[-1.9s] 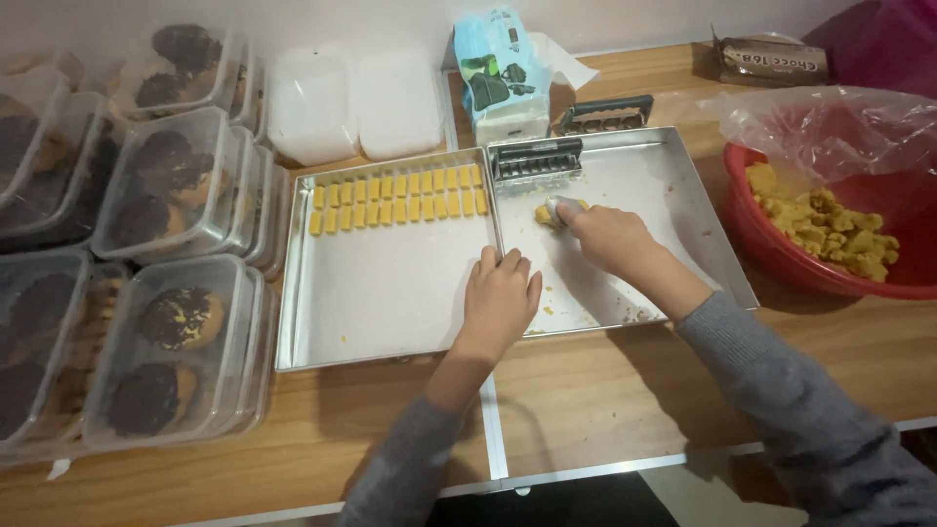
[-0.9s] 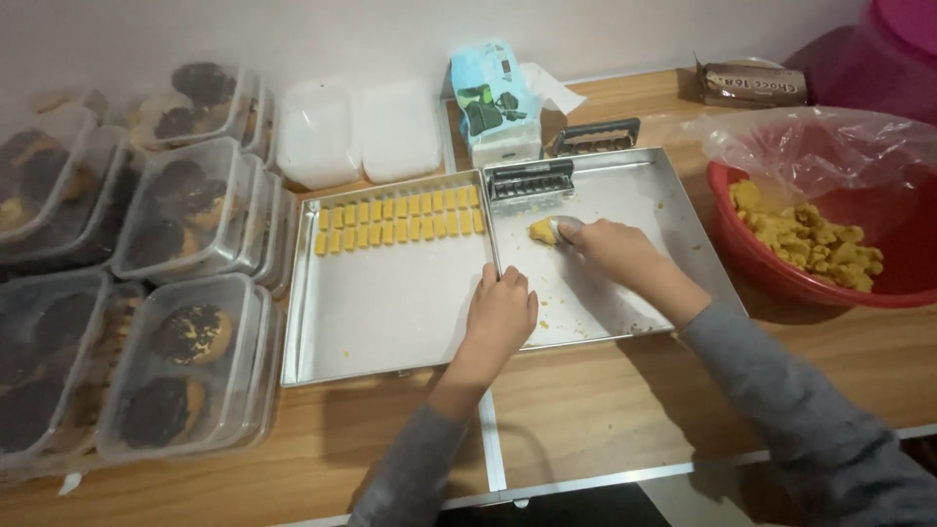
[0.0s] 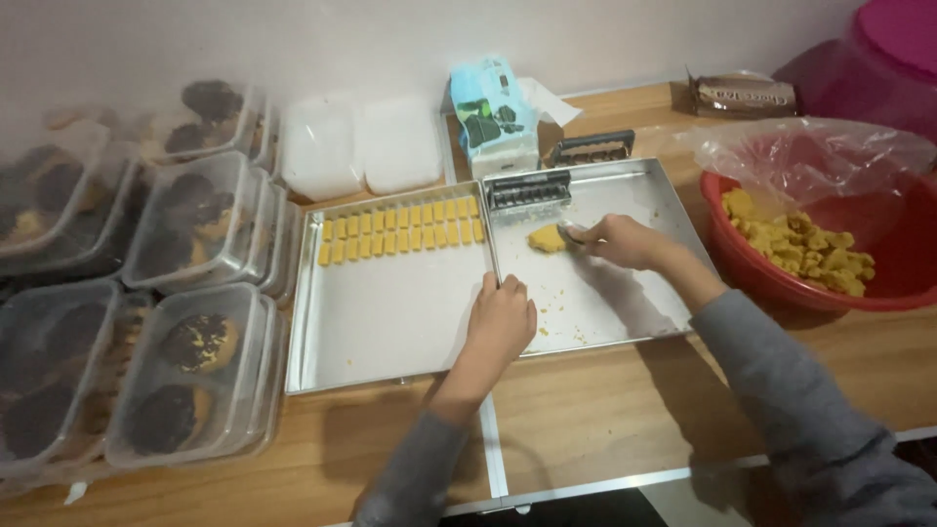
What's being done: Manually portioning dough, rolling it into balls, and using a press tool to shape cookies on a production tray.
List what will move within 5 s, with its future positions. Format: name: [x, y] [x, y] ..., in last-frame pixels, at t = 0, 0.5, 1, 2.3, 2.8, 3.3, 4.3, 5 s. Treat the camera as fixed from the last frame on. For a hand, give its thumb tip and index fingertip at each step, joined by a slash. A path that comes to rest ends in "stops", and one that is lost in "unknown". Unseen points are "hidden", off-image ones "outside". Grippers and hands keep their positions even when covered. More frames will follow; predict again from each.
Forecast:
metal spoon: [574, 234] [568, 235] [543, 238] [561, 231] [557, 233] [548, 234] [558, 237] [570, 229]
right hand: [587, 250]/[571, 237] [591, 254]/[562, 234] [567, 258]/[537, 244] [567, 243]/[551, 230] [565, 234]/[558, 228] [560, 255]/[540, 237] [570, 246]/[557, 235] [578, 240]/[568, 229]

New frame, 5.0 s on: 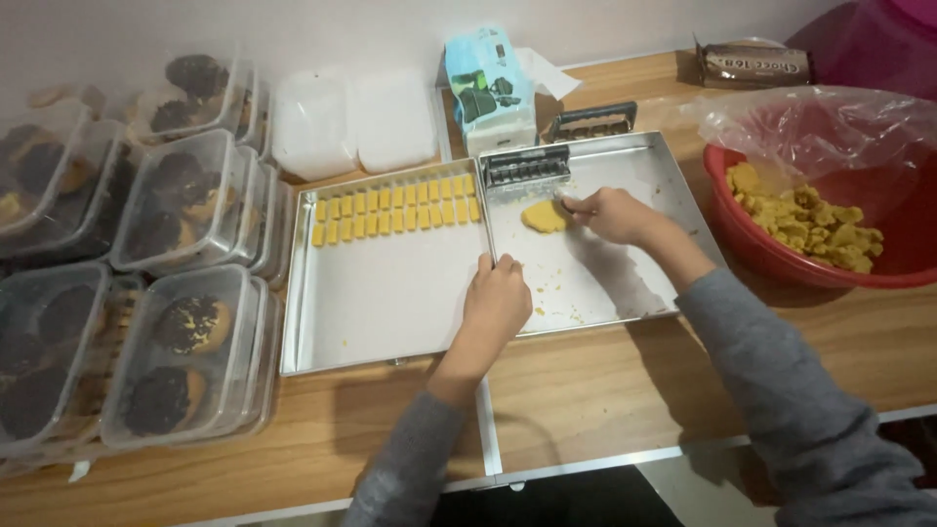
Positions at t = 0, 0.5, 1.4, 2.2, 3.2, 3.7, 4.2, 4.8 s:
metal spoon: [568, 208] [576, 199] [557, 209] [532, 221] [558, 219] [556, 222] [548, 218] [562, 211]
right hand: [576, 219]/[566, 208] [579, 209]/[574, 201] [566, 225]/[555, 213] [548, 242]/[535, 237] [574, 235]/[561, 222] [568, 231]/[560, 222] [552, 237]/[547, 235] [570, 229]/[560, 220]

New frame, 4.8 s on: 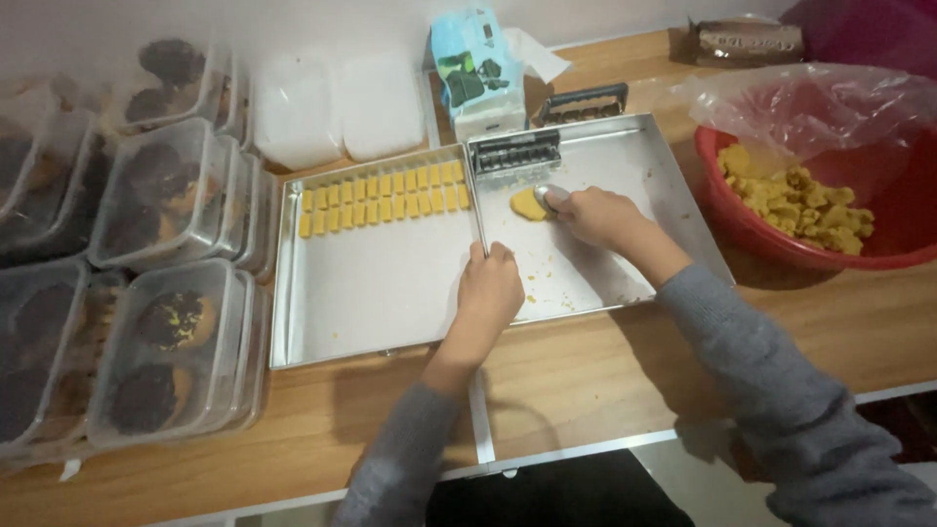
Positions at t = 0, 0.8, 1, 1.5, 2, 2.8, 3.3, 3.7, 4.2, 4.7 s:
metal spoon: [552, 198] [566, 183] [553, 194] [546, 196] [539, 199] [529, 193] [526, 199] [542, 205] [557, 200] [551, 193]
right hand: [560, 215]/[549, 206] [575, 192]/[570, 186] [568, 213]/[555, 200] [555, 200]/[547, 190] [545, 206]/[535, 199] [536, 202]/[526, 192] [534, 205]/[525, 203] [557, 223]/[546, 216] [575, 218]/[561, 206] [563, 201]/[552, 193]

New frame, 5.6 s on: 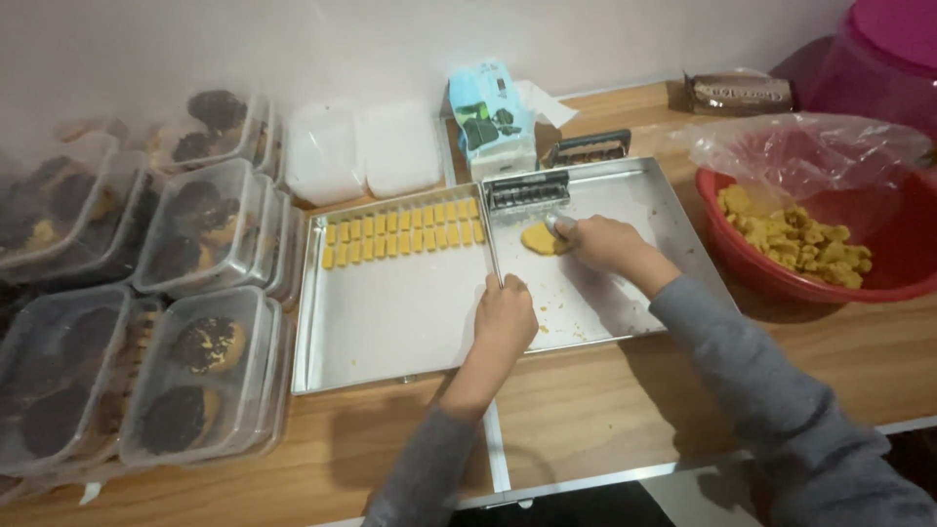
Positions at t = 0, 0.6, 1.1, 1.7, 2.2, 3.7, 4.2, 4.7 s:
metal spoon: [559, 227] [543, 231] [557, 227] [536, 241] [540, 237] [573, 224] [562, 220] [560, 224]
right hand: [569, 241]/[560, 237] [551, 249]/[542, 243] [568, 241]/[557, 234] [563, 258]/[536, 241] [554, 254]/[542, 246] [591, 236]/[575, 225] [572, 227]/[562, 222] [571, 227]/[562, 219]

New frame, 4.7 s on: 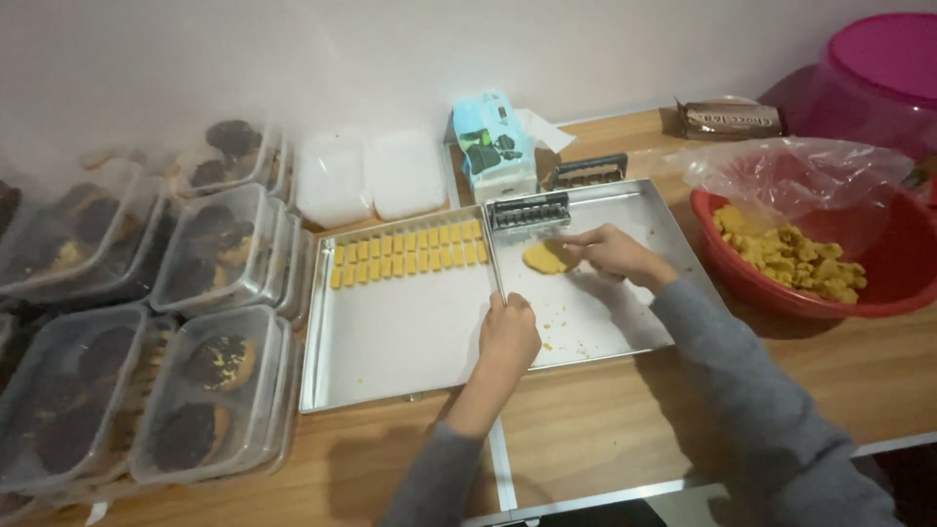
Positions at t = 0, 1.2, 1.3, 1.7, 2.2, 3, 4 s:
metal spoon: [561, 246] [536, 258] [538, 259] [621, 245] [633, 241] [643, 247] hidden
black-handled cookie cutter press: [529, 214] [529, 214] [529, 214] [529, 214] [529, 214] [527, 218] [571, 248]
right hand: [571, 249]/[562, 241] [552, 278]/[533, 263] [550, 277]/[536, 267] [629, 266]/[616, 241] [649, 261]/[633, 249] [545, 214]/[530, 201] [593, 238]/[578, 227]

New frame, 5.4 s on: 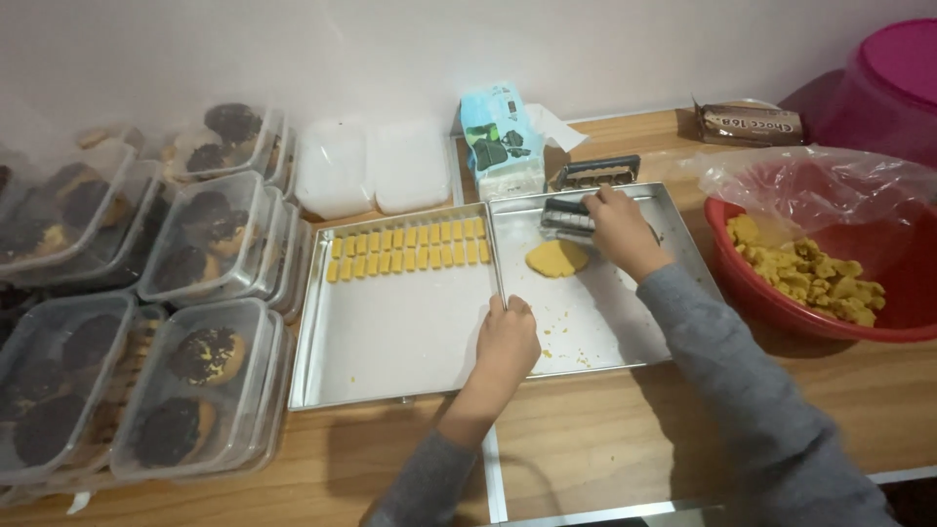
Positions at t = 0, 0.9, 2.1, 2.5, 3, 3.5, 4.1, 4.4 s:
metal spoon: hidden [670, 231] [573, 238] [567, 248] [552, 251] [543, 261] [565, 263] [574, 259]
right hand: [602, 221]/[587, 203] [671, 258]/[677, 244] [591, 247]/[580, 240] [582, 262]/[567, 254] [573, 269]/[554, 258] [569, 278]/[551, 275] [594, 278]/[573, 271] [607, 278]/[582, 263]

